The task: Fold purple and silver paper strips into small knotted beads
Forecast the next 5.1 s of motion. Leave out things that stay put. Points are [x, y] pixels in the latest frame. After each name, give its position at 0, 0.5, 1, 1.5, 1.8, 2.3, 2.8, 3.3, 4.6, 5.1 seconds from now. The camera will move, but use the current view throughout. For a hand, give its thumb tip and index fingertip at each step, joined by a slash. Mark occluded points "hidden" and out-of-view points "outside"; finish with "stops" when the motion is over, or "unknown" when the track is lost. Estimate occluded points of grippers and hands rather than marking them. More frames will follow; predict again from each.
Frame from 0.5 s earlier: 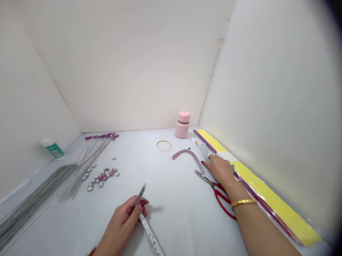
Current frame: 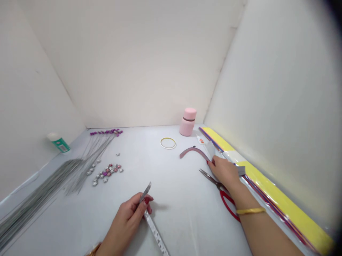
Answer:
patterned silver paper strip: [151, 223] [146, 222] [147, 216] [147, 212] [142, 203] [137, 193] [145, 197] [151, 192] [150, 199] [153, 201]
patterned silver paper strip: [153, 228] [142, 227] [145, 211] [148, 208] [165, 173] [195, 152] [184, 161] stops
left hand: [147, 202]/[152, 206] [144, 195]/[149, 193] [146, 196]/[143, 213] [144, 195]/[146, 209] [142, 193]/[147, 194] [130, 189]/[134, 187] [138, 188]/[137, 182] [102, 179]/[103, 175] [141, 205]/[146, 196] [149, 207]/[157, 208]
right hand: [208, 161]/[212, 165] [142, 216]/[149, 218] [145, 207]/[147, 216] [149, 206]/[150, 213] [173, 177]/[172, 178] [199, 157]/[199, 157] [185, 167]/[184, 161] [165, 193]/[163, 204] [168, 194]/[166, 201] [155, 197]/[158, 202]

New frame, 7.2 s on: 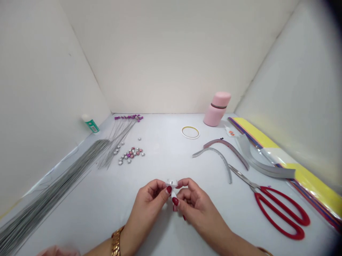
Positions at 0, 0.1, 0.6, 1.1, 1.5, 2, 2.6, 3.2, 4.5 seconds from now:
patterned silver paper strip: [173, 188] [170, 192] [168, 190] [172, 191] [176, 198] [179, 206] [181, 193] [179, 201] [182, 195]
left hand: [171, 188]/[169, 195] [168, 184]/[167, 192] [163, 179]/[162, 189] [166, 184]/[165, 191] [173, 193]/[171, 202] [177, 201]/[175, 213] [176, 203]/[174, 210] [176, 201]/[176, 214] [176, 198]/[179, 210]
right hand: [174, 196]/[177, 189] [174, 197]/[177, 189] [180, 207]/[170, 204] [177, 197]/[180, 210] [175, 191]/[181, 202] [175, 196]/[177, 195] [197, 171]/[190, 163] [180, 187]/[182, 204] [186, 180]/[181, 190]

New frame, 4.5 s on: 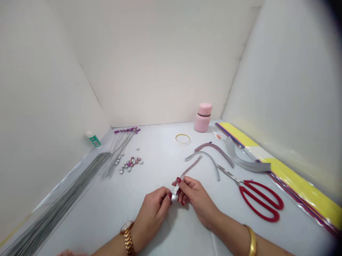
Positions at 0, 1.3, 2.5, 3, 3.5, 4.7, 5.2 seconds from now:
patterned silver paper strip: [176, 192] [177, 178] stops
left hand: [171, 195]/[174, 205] [173, 181]/[176, 187] [174, 185]/[180, 185] [176, 184]/[179, 191] [174, 180]/[176, 189] [171, 185]/[175, 183] [171, 184]/[176, 185]
right hand: [178, 179]/[175, 189] [177, 168]/[179, 178] [176, 171]/[180, 182] [178, 167]/[180, 177] [175, 172]/[179, 181] [176, 173]/[177, 182] [177, 172]/[181, 185]

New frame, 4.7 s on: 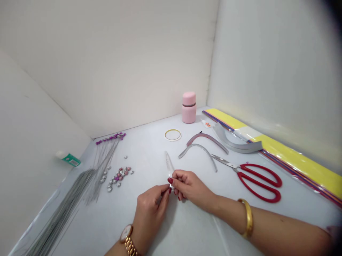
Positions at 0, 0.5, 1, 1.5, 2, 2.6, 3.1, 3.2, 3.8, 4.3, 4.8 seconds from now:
left hand: [167, 193]/[172, 190] [167, 193]/[173, 191] [170, 192]/[176, 193] [168, 192]/[173, 187] [168, 193]/[174, 188] [172, 191]/[176, 189] [170, 188]/[173, 186] [171, 188]/[173, 185] [172, 188]/[175, 192] [171, 187]/[176, 193] [168, 186]/[172, 191]

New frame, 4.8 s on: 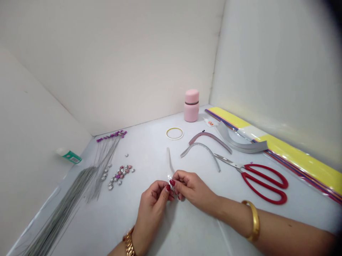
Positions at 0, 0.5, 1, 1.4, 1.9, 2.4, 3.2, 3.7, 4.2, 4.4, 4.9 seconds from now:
patterned silver paper strip: [171, 182] [171, 183] [170, 185] [165, 186] [170, 195] [166, 204] [167, 204] [169, 197] [168, 189] stops
left hand: [169, 186]/[174, 191] [172, 187]/[176, 195] [164, 193]/[170, 184] [166, 189]/[167, 190] [172, 192]/[173, 201] [171, 191]/[173, 190] [170, 192]/[171, 195] [169, 186]/[174, 192] [170, 188]/[169, 197] [170, 188]/[167, 197] [167, 187]/[168, 196]
right hand: [171, 180]/[175, 188] [172, 179]/[175, 187] [174, 187]/[174, 196] [170, 184]/[171, 189] [172, 180]/[175, 187] [171, 187]/[176, 194] stops

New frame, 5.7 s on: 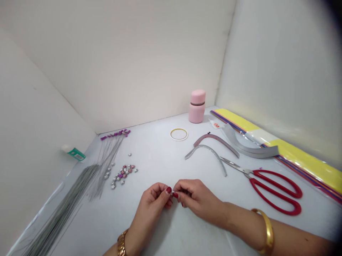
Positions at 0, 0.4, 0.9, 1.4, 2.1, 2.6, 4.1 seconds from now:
left hand: [170, 187]/[171, 197] [171, 190]/[169, 203] [170, 189]/[169, 204] [171, 189]/[171, 202] [171, 189]/[171, 198] [170, 188]/[170, 197] [173, 192]/[174, 203]

